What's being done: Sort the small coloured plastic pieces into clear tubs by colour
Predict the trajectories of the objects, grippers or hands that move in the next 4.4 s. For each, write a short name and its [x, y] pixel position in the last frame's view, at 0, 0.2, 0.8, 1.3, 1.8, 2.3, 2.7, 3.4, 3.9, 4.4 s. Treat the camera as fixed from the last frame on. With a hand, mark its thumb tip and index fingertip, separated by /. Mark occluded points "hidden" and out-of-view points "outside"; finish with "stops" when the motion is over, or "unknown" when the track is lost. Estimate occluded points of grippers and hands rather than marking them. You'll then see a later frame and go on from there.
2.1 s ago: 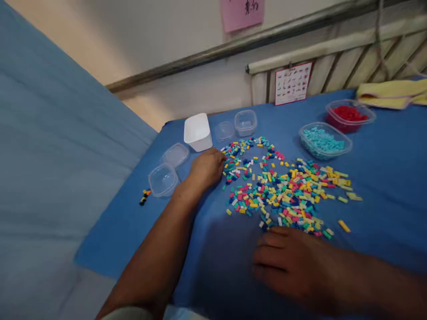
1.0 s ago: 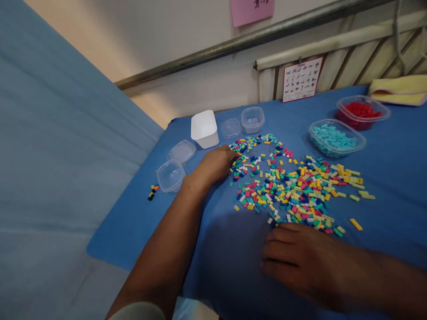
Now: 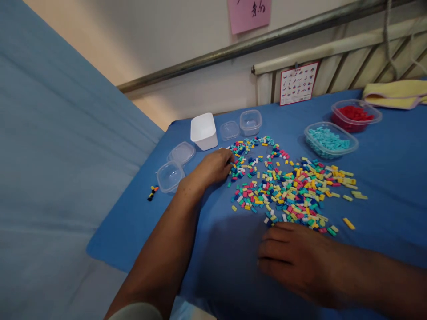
left hand: [228, 166]/[234, 164] [228, 166]/[233, 166] [235, 158]/[239, 156] [323, 137]/[331, 134] [253, 135]/[254, 136] [214, 164]/[218, 163] [214, 171]/[217, 172] [214, 175]/[218, 175] [215, 178]/[220, 179] [220, 183]/[224, 182]
right hand: [272, 275]/[264, 275] [271, 275]/[267, 277] [269, 271]/[270, 269] [267, 269]/[272, 267] [269, 274]/[272, 269] [271, 270]/[268, 273] [272, 274]/[261, 274] stops

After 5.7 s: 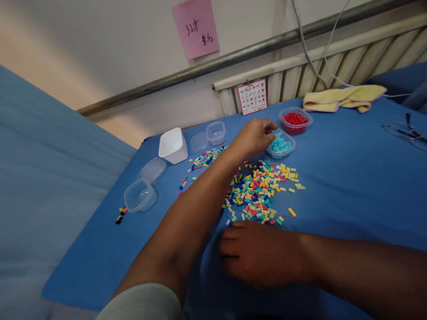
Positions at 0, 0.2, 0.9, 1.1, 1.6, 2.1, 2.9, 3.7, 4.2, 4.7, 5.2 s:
left hand: [272, 137]/[276, 131] [248, 138]/[254, 136] [218, 159]/[213, 149] [225, 163]/[220, 152] [240, 182]/[229, 164] [218, 170]/[221, 163] [198, 165]/[203, 159] [204, 168]/[211, 163] [205, 168]/[211, 165] [205, 170]/[208, 170] unknown
right hand: [229, 275]/[237, 271] [230, 277]/[236, 273] [230, 278]/[234, 276] [231, 278]/[234, 274] [231, 275]/[236, 274] [232, 274]/[237, 275] [230, 278]/[234, 276] [230, 278]/[234, 276] [231, 279]/[233, 277] stops

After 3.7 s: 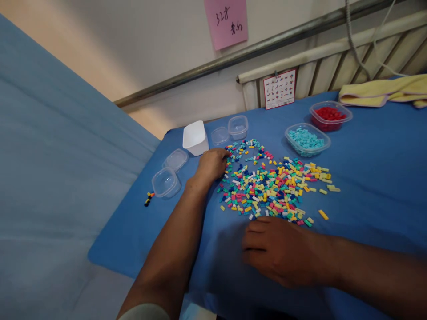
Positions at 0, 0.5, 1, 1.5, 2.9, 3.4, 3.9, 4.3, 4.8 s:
small turquoise plastic piece: hidden hidden hidden hidden [234, 149] [265, 144] [293, 123] hidden hidden

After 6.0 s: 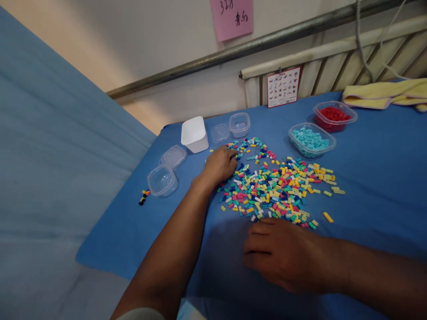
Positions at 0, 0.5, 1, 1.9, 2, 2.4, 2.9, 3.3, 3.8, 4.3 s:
left hand: [233, 159]/[238, 157] [234, 159]/[238, 160] [235, 159]/[240, 158] [235, 156]/[241, 153] [237, 156]/[243, 153] [273, 148]/[282, 144] [275, 132]/[281, 129] [232, 150]/[236, 148] [243, 155]/[246, 155] [251, 154]/[256, 154]
right hand: [255, 268]/[250, 269] [255, 267]/[253, 269] [256, 266]/[256, 271] [253, 267]/[256, 266] [253, 268]/[256, 265] [253, 267]/[257, 264] [253, 266]/[257, 264] [254, 268]/[257, 266] stops

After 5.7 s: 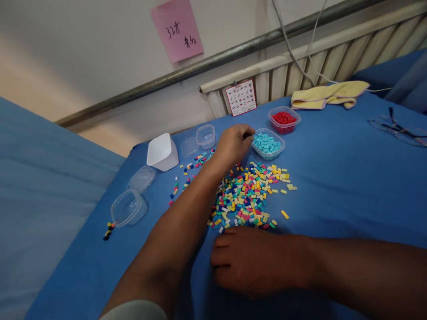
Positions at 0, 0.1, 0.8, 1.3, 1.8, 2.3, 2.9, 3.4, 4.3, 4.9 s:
left hand: [251, 139]/[255, 137] [255, 134]/[260, 132] [200, 179]/[205, 177] [213, 180]/[218, 182] [221, 178]/[219, 185] [264, 146]/[260, 144] [179, 171]/[185, 168] [182, 165]/[194, 169] [188, 171]/[204, 167] [193, 176]/[211, 170]
right hand: [224, 285]/[230, 282] [222, 283]/[229, 280] [226, 290]/[232, 286] [227, 291]/[230, 288] [224, 288]/[230, 283] [223, 287]/[229, 283] [226, 289]/[232, 286] [226, 289]/[227, 289] stops

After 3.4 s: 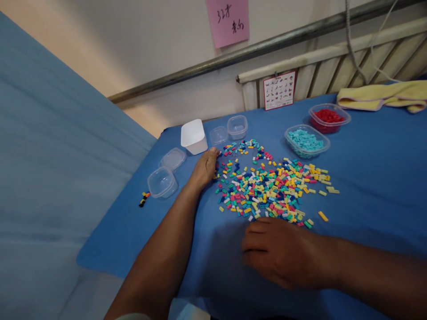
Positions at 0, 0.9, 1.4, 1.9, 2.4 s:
left hand: [215, 147]/[222, 154] [222, 152]/[234, 153] [229, 157]/[242, 156] [214, 152]/[231, 154] [217, 157]/[233, 157]
right hand: [252, 268]/[251, 268] [253, 267]/[251, 270] [253, 263]/[252, 267] [250, 235]/[241, 225] [267, 196]/[260, 190]

